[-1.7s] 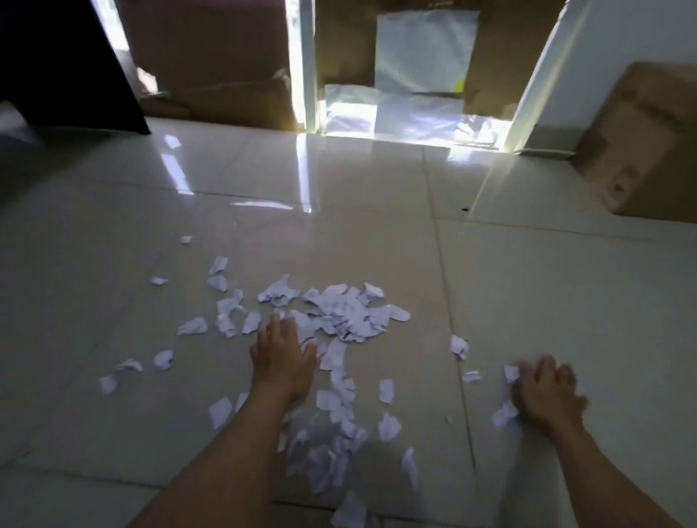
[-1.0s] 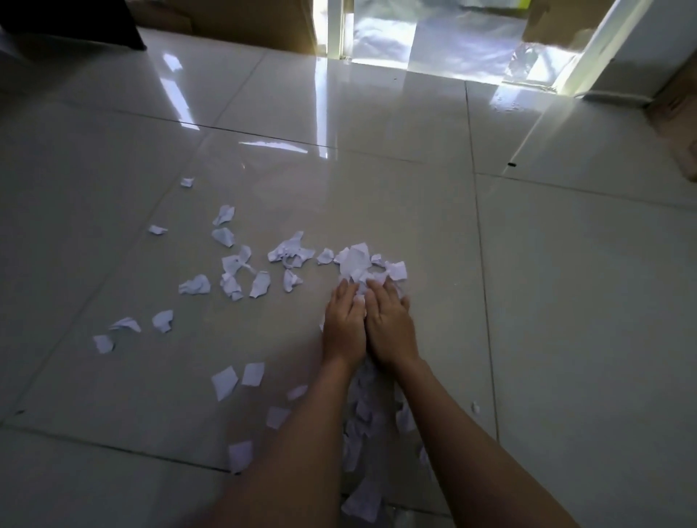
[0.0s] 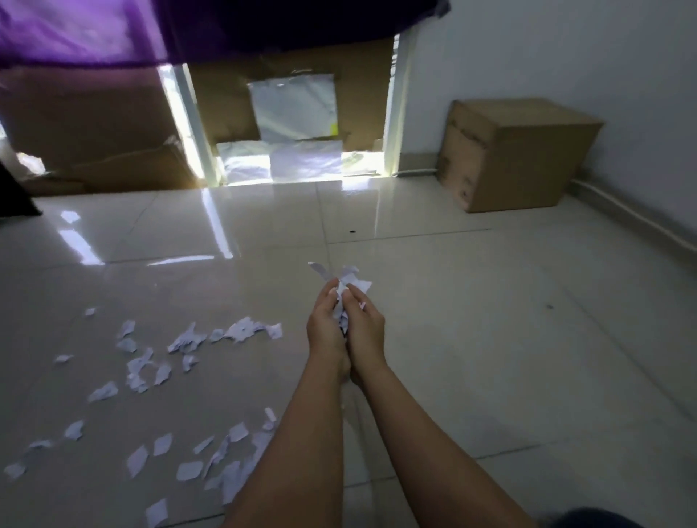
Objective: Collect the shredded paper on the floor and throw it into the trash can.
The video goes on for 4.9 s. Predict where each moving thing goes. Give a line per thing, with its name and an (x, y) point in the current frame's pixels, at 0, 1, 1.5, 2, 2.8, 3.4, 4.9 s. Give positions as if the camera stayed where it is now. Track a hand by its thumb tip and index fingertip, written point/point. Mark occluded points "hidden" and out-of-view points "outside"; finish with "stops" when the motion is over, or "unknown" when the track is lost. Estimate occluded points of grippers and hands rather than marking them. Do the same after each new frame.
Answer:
bunch of white paper scraps: (346, 296) outside outside outside hidden hidden hidden
bunch of white paper scraps: (158, 359) hidden hidden hidden (279, 438) (229, 403) (194, 363)
left hand: (337, 290)/(345, 278) outside outside outside (246, 450)/(222, 449) (167, 421)/(173, 420) (114, 336)/(113, 336)
right hand: (341, 294)/(333, 288) outside outside outside (330, 507)/(358, 513) (203, 426)/(247, 397) (166, 342)/(190, 320)

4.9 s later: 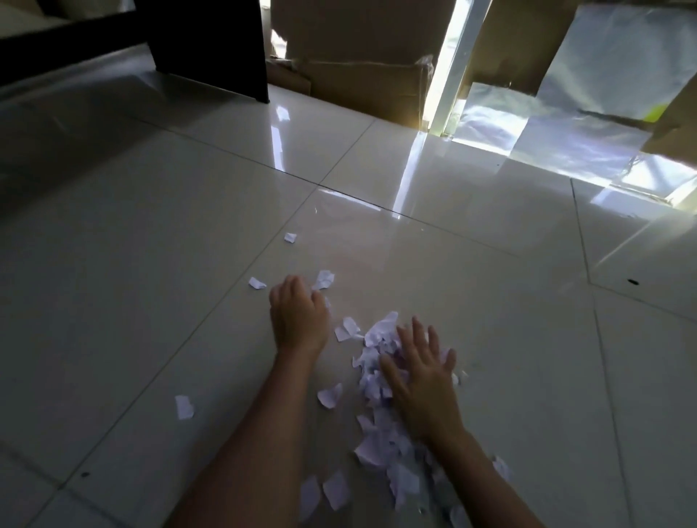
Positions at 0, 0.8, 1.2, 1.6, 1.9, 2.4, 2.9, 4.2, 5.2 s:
bunch of white paper scraps: (383, 381) (386, 364) (376, 390) (377, 400) (378, 408) (412, 414) (394, 403) hidden hidden
left hand: (307, 293)/(302, 290) (351, 306)/(346, 300) (297, 279)/(266, 264) (360, 367)/(341, 348) (228, 377)/(177, 382) (389, 388)/(359, 353) (378, 370)/(392, 386) unknown
right hand: (386, 360)/(396, 319) (356, 350)/(366, 327) (370, 389)/(375, 343) (413, 382)/(417, 364) (455, 404)/(459, 390) (474, 484)/(519, 483) (363, 430)/(404, 346) unknown

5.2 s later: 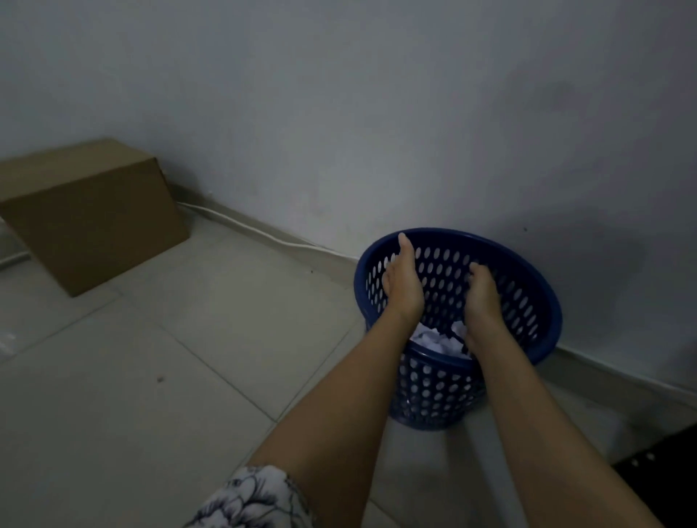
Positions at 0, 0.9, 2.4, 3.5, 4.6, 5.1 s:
left hand: (408, 237)/(411, 258) (212, 324)/(237, 344) unknown
right hand: (468, 265)/(449, 275) (336, 296)/(332, 295) outside outside unknown

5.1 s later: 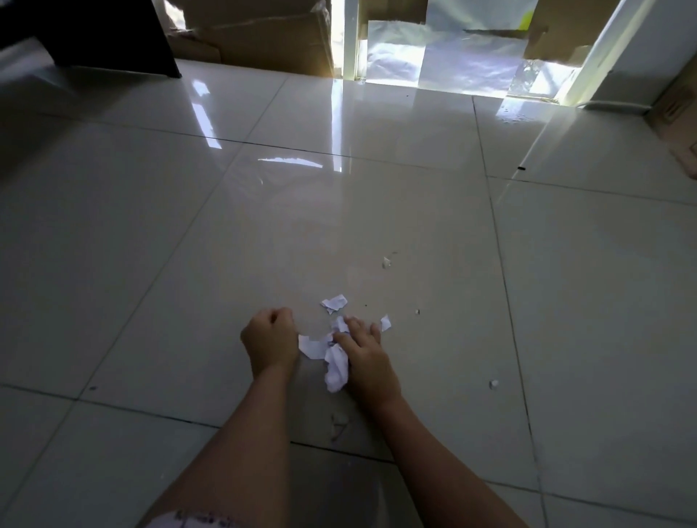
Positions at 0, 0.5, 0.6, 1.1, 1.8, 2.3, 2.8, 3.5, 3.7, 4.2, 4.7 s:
bunch of white paper scraps: (338, 357) (400, 347) (412, 347) (436, 359) (432, 365) (440, 371) (450, 374) (443, 374) (442, 377) (440, 373) (445, 372)
left hand: (282, 312)/(291, 325) (377, 333)/(357, 293) (392, 347)/(372, 304) (407, 362)/(410, 357) (312, 337)/(304, 343) (390, 345)/(374, 333) (396, 335)/(389, 351) (396, 394)/(396, 382) (373, 357)/(370, 364) (392, 384)/(369, 401) (339, 342)/(338, 356)
right hand: (334, 352)/(333, 342) (400, 334)/(397, 311) (411, 336)/(411, 312) (430, 346)/(437, 323) (433, 358)/(436, 333) (439, 360)/(443, 337) (450, 362)/(451, 341) (442, 364)/(445, 341) (440, 371)/(443, 347) (439, 368)/(441, 342) (445, 364)/(447, 341)

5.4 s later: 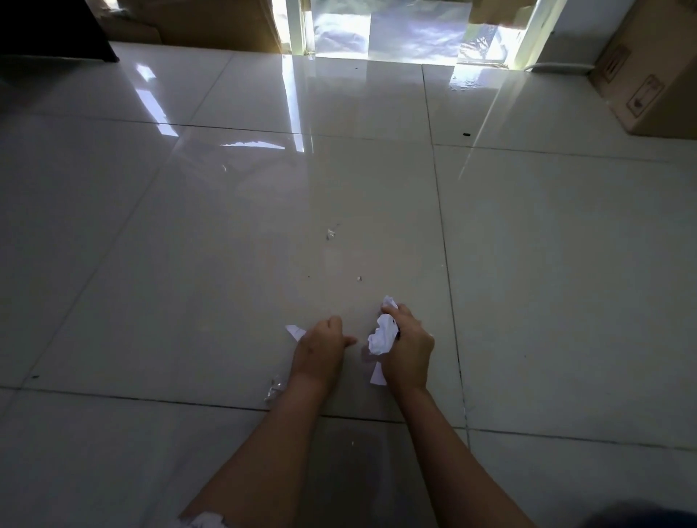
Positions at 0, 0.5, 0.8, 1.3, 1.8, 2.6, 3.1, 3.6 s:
bunch of white paper scraps: (383, 333) (380, 331) (381, 330) (397, 323) (497, 298) hidden outside outside
left hand: (351, 330)/(336, 330) (300, 329)/(292, 333) (314, 350)/(304, 360) (295, 311)/(296, 322) (399, 247)/(398, 261) unknown
right hand: (381, 321)/(383, 303) (377, 317)/(376, 305) (379, 321)/(377, 304) (398, 315)/(395, 296) (501, 285)/(499, 262) unknown

